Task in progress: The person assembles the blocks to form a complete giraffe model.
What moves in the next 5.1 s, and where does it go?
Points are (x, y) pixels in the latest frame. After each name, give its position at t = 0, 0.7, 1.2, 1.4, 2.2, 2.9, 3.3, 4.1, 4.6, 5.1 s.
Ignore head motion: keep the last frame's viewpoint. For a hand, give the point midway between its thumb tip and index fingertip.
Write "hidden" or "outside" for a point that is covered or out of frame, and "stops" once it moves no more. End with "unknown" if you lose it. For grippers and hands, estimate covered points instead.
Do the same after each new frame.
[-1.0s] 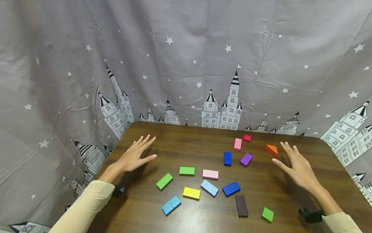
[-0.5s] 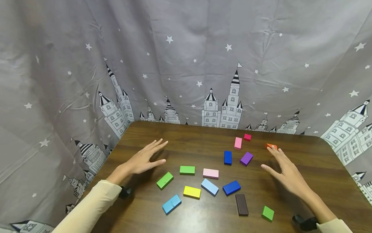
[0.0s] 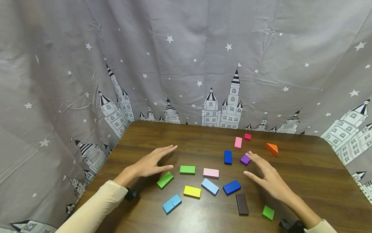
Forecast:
green rectangular block: (187, 170) (187, 170) (187, 170) (187, 170) (189, 173) (193, 178) stops
yellow rectangular block: (192, 192) (192, 192) (192, 192) (192, 192) (192, 192) (192, 192) (193, 191) (192, 185) stops
left hand: (168, 156) (176, 165) (178, 167) (179, 168) (180, 172) (183, 176) stops
right hand: (238, 162) (214, 174) (197, 186) (194, 189) (190, 193) (191, 194) (191, 192) (191, 186) (192, 186) (193, 183)

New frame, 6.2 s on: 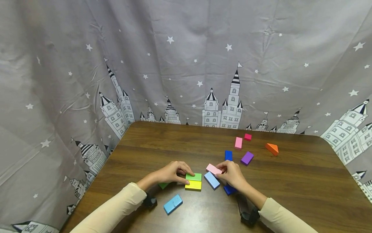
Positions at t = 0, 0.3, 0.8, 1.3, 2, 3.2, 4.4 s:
pale pink rectangular block: (214, 170) (214, 171) (212, 173) (213, 174) (211, 175) stops
right hand: (209, 172) (209, 173) (208, 174) (208, 174) (205, 178) stops

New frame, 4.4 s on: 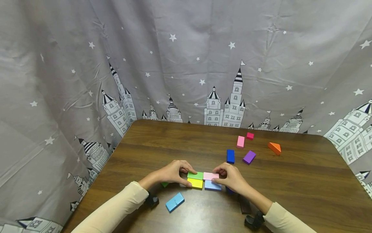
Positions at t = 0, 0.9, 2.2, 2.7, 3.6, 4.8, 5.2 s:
left hand: (187, 179) (187, 179) (187, 179) (187, 179) (187, 178) (185, 177) (179, 183)
right hand: (205, 176) (211, 184) (210, 186) (209, 182) stops

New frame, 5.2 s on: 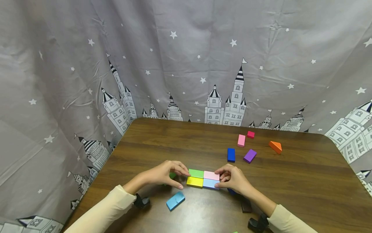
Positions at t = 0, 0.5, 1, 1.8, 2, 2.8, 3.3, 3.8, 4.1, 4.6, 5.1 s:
turquoise rectangular block: (176, 201) (176, 201) (176, 201) (179, 199) (181, 199) (186, 197) (187, 197) stops
left hand: (179, 182) (170, 196) (170, 199) (174, 198) (175, 199) (180, 196) (182, 197) (183, 196) (183, 196) (184, 195) (186, 176)

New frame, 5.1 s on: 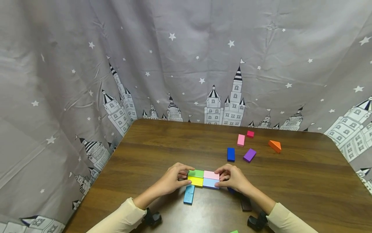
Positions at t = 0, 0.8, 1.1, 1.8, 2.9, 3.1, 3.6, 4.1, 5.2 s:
dark brown rectangular block: (246, 204) (246, 204) (246, 204) (246, 204) (246, 204) (246, 204) (245, 200) (243, 198) (219, 200)
right hand: (208, 179) (209, 179) (209, 178) (225, 174) (240, 199) (239, 200) (239, 200) (238, 198) (213, 200)

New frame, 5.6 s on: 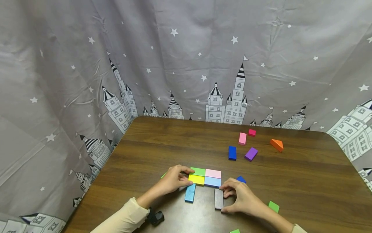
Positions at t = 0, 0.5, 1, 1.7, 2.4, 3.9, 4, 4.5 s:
right hand: (213, 199) (212, 198) (211, 198) (210, 197) (212, 195) (231, 232) stops

